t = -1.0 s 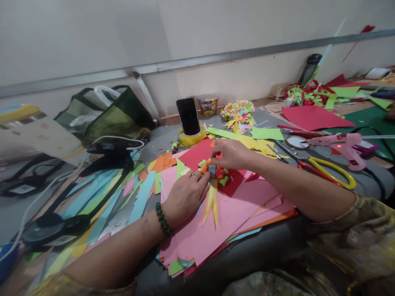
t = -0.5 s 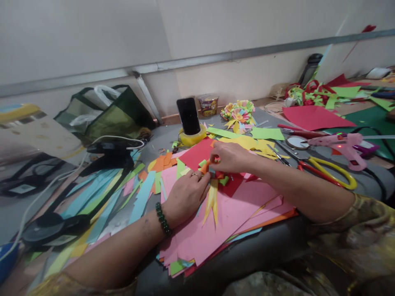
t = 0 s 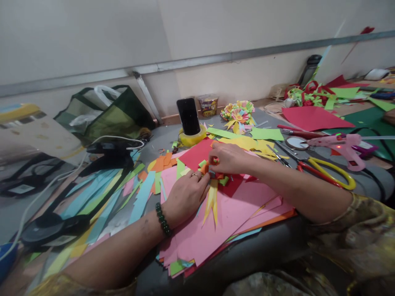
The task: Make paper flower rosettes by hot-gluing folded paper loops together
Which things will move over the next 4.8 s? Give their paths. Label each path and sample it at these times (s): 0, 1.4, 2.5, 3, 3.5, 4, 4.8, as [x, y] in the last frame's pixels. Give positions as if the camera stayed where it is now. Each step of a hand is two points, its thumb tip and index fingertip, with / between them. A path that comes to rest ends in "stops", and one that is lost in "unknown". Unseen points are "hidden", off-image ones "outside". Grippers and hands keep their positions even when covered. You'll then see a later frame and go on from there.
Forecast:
right hand: [212, 166]/[211, 164] [213, 168]/[212, 168] [212, 165]/[211, 165] [210, 162]/[208, 160] [219, 168]/[214, 176] [218, 169]/[213, 176] [248, 118]/[230, 126]

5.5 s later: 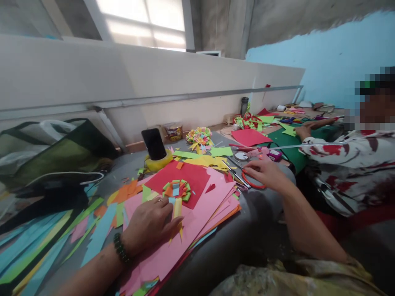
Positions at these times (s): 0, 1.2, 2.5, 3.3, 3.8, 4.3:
pink hot glue gun: [264, 154] [264, 154] [250, 148] [193, 181] stops
left hand: [180, 213]/[168, 218] [177, 203]/[169, 209] [168, 230]/[149, 240] [173, 224]/[160, 234] stops
right hand: [245, 167]/[241, 171] [170, 195]/[157, 204] [228, 164]/[243, 173] [187, 190]/[197, 194] [186, 190]/[200, 196] [186, 192]/[198, 198]

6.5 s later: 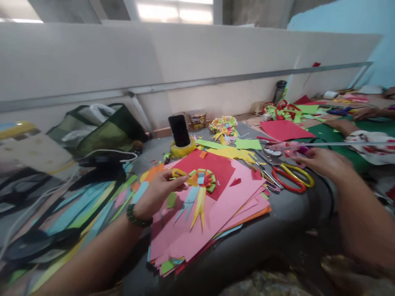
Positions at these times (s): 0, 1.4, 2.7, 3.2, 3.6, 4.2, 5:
yellow paper loop: [178, 173] [196, 172] [198, 174] stops
left hand: [195, 177]/[186, 182] [199, 173]/[193, 177] [195, 194]/[196, 192] stops

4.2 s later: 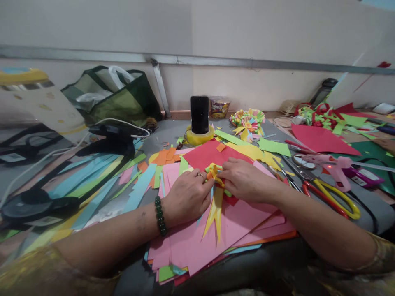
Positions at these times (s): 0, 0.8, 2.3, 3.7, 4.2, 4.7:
pink hot glue gun: [333, 167] [333, 167] [333, 167] [355, 155] [242, 173] [240, 175]
left hand: [211, 190]/[208, 188] [209, 190]/[208, 187] [209, 190]/[212, 192] [224, 224]/[214, 207] [224, 222]/[215, 210] [224, 221]/[217, 210]
right hand: [222, 181]/[224, 186] [225, 184]/[223, 190] [300, 107]/[289, 104] [326, 161]/[334, 167] [232, 184]/[251, 192] [231, 184]/[249, 192]

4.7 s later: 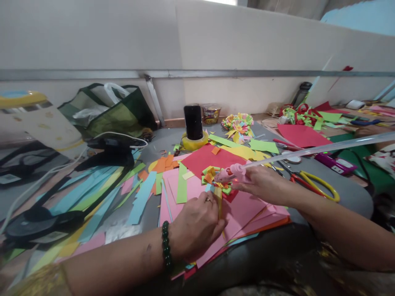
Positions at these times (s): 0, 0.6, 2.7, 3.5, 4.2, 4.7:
pink hot glue gun: [235, 173] [235, 174] hidden [327, 163] stops
yellow paper loop: hidden hidden hidden [258, 144] [197, 163] [205, 171]
left hand: [224, 217]/[217, 209] [224, 217]/[216, 212] [217, 213]/[214, 204] [219, 209]/[217, 204] [209, 171]/[202, 171] [208, 169]/[203, 163]

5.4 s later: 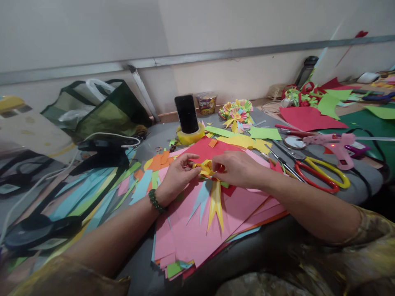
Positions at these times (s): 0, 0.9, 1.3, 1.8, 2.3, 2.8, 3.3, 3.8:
left hand: [205, 168]/[199, 159] [211, 169]/[206, 166] [209, 169]/[203, 167] [207, 171]/[202, 170] [205, 171]/[201, 170] [203, 172]/[201, 164] [198, 166]/[197, 159] [191, 164]/[193, 157]
right hand: [215, 173]/[215, 175] [219, 173]/[212, 178] [220, 174]/[211, 180] [219, 172]/[211, 178] [224, 173]/[214, 181] stops

